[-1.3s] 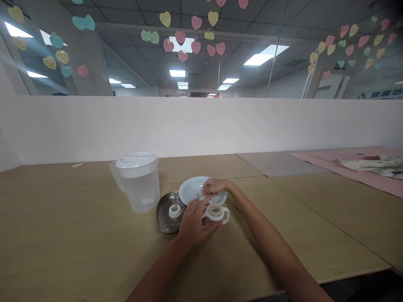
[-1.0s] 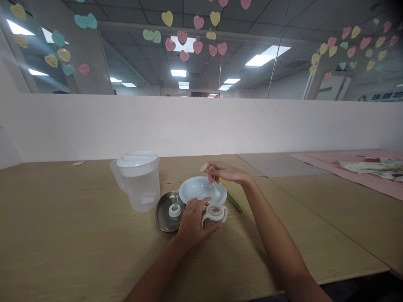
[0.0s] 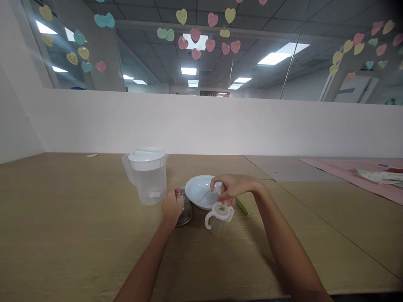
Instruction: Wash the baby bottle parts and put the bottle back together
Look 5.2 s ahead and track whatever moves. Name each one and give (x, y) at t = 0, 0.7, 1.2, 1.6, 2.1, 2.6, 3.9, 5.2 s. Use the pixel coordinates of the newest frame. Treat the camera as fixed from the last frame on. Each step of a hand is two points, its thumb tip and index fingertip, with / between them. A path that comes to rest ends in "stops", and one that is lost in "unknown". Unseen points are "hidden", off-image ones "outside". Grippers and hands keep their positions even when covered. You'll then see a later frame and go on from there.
white screw collar ring: hidden (196, 186) (197, 188) (199, 190) (200, 188) (201, 188) (203, 183) (220, 203)
clear silicone nipple: (217, 189) (216, 190) (217, 195) (217, 199) hidden hidden (197, 186) (222, 198)
left hand: (176, 196)/(180, 195) (189, 191)/(189, 188) (190, 193)/(191, 190) (191, 195)/(193, 187) (195, 198)/(198, 193) (191, 192)/(192, 191) (193, 192)/(194, 191) (219, 219)/(213, 194)
right hand: (219, 203)/(212, 194) (218, 201)/(212, 198) (218, 206)/(214, 194) (220, 213)/(217, 196) (194, 203)/(189, 187) (197, 198)/(193, 188) (197, 193)/(198, 185) (223, 207)/(221, 196)

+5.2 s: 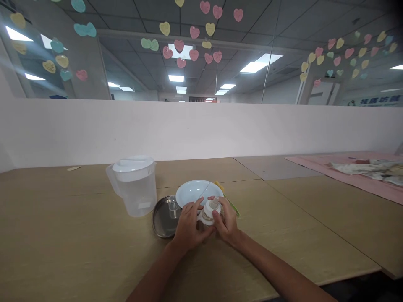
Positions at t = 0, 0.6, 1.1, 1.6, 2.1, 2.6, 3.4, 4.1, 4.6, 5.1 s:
white screw collar ring: (211, 208) (208, 215) stops
clear silicone nipple: (213, 203) (208, 207) (208, 207) (208, 206) (206, 207) (206, 207) (208, 208) (206, 208) hidden hidden
clear dome bottle cap: (174, 207) (174, 207) (174, 207) (174, 207) (174, 207) (174, 207) (173, 206) (165, 193) (203, 209) (206, 212)
left hand: (212, 225)/(204, 199) (211, 225)/(204, 199) (211, 226)/(202, 211) (213, 227)/(207, 208) (209, 227)/(203, 201) (207, 226)/(201, 201) (172, 206)/(173, 197) (169, 194)/(161, 188) (202, 216)/(202, 201) (203, 214)/(205, 201)
right hand: (214, 212)/(212, 201) (211, 214)/(206, 204) (219, 216)/(216, 210) (215, 215)/(216, 197) (210, 216)/(206, 208) (204, 220)/(205, 211) (203, 221)/(204, 207) (201, 222)/(207, 197) (204, 223)/(210, 201) (204, 222)/(210, 201)

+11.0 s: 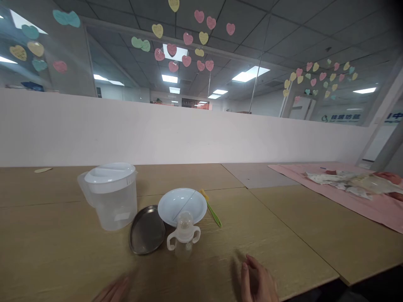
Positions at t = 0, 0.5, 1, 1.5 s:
right hand: (242, 269)/(246, 259) (237, 261)/(237, 254) (182, 219)/(181, 211) (180, 230)/(187, 213)

